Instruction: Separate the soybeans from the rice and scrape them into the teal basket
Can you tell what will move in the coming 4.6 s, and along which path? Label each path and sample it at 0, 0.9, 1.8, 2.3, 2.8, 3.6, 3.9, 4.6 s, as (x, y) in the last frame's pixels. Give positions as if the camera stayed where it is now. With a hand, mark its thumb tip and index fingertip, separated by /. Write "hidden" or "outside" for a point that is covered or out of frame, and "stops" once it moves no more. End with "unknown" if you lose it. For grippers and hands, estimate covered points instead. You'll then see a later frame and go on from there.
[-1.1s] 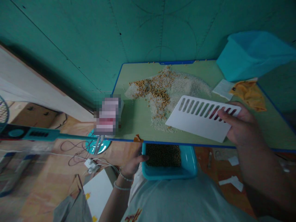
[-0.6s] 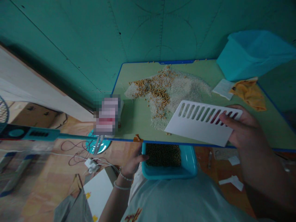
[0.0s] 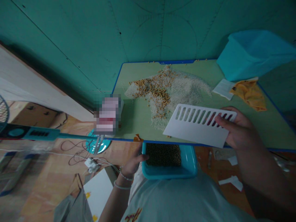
white slotted plastic scraper: (200, 125) (179, 134) (206, 113) (210, 102) (219, 90) (187, 107) (183, 114) (187, 125)
right hand: (214, 117)/(219, 114) (189, 131)/(194, 130) (215, 108)/(226, 107) (218, 98)/(228, 96) (227, 84)/(240, 84) (197, 107)/(201, 104) (192, 115)/(198, 112) (198, 125)/(206, 124)

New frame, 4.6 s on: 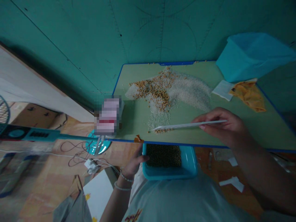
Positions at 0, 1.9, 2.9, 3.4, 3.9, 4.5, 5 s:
white slotted plastic scraper: (187, 126) (225, 116) (208, 134) (194, 133) (191, 136) (194, 141) (208, 136)
right hand: (198, 126)/(206, 124) (229, 119)/(245, 116) (217, 137)/(225, 134) (204, 136)/(208, 133) (202, 138)/(207, 135) (206, 140)/(211, 138) (218, 138)/(228, 133)

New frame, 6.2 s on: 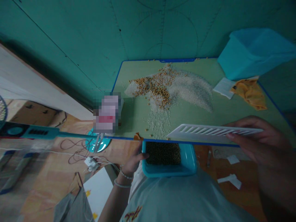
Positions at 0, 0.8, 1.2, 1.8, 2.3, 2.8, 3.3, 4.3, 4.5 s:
white slotted plastic scraper: (211, 133) (201, 134) (198, 125) (191, 124) (176, 123) (174, 131) (164, 127) (209, 119) (207, 110)
teal basket with soybeans: (169, 158) (169, 158) (169, 158) (167, 159) (158, 158) (158, 158) (159, 159) (163, 158) (163, 157)
left hand: (146, 156)/(149, 139) (146, 156)/(149, 139) (146, 156)/(150, 139) (144, 155)/(148, 140) (136, 155)/(139, 138) (136, 155)/(139, 138) (137, 155)/(141, 139) (141, 155)/(144, 139) (142, 155)/(145, 140)
right hand: (222, 135)/(231, 130) (213, 135)/(221, 129) (208, 127)/(216, 120) (202, 122)/(209, 117) (184, 123)/(189, 118) (185, 129)/(190, 125) (171, 129)/(177, 128) (215, 121)/(226, 118) (215, 111)/(226, 109)

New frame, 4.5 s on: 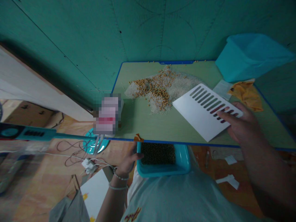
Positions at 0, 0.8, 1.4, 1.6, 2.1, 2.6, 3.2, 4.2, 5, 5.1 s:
white slotted plastic scraper: (207, 112) (194, 89) (173, 101) (174, 110) (179, 120) (181, 132) (181, 145) (171, 101) (174, 122) (175, 121)
right hand: (214, 112)/(225, 110) (199, 89)/(206, 86) (181, 103)/(182, 103) (184, 109)/(185, 110) (190, 120)/(187, 121) (193, 133)/(189, 134) (195, 146)/(190, 147) (181, 100)/(184, 99) (185, 119)/(186, 120) (186, 122)/(186, 122)

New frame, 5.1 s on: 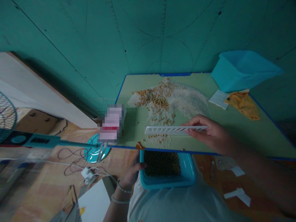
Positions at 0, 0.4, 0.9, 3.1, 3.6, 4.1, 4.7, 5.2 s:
white slotted plastic scraper: (174, 130) (179, 139) (183, 139) (157, 96) (166, 91) (167, 100) (169, 111) (172, 117)
right hand: (184, 131)/(184, 131) (190, 139)/(188, 139) (194, 137)/(199, 136) (165, 88)/(166, 88) (176, 88)/(175, 86) (176, 100)/(174, 97) (180, 110)/(179, 107) (183, 118)/(181, 116)

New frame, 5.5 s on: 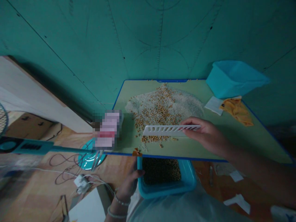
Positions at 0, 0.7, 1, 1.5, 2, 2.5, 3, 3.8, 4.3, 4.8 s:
white slotted plastic scraper: (170, 131) (161, 142) (159, 138) (160, 117) (166, 119) (166, 136) (163, 147) (189, 151) (202, 152) (192, 143)
teal basket with soybeans: (166, 177) (166, 176) (165, 176) (165, 175) (166, 176) (161, 174) (158, 174) (166, 174) (164, 174) (157, 172)
left hand: (142, 171)/(145, 155) (143, 171)/(146, 153) (142, 172)/(145, 153) (141, 171)/(144, 152) (141, 171)/(144, 152) (138, 169)/(142, 157) (136, 167)/(138, 152) (146, 164)/(148, 155) (142, 165)/(144, 155) (136, 166)/(138, 155)
right hand: (181, 131)/(179, 129) (172, 144)/(171, 138) (168, 138)/(166, 132) (169, 116)/(168, 112) (176, 118)/(174, 116) (178, 137)/(174, 137) (175, 148)/(171, 149) unknown

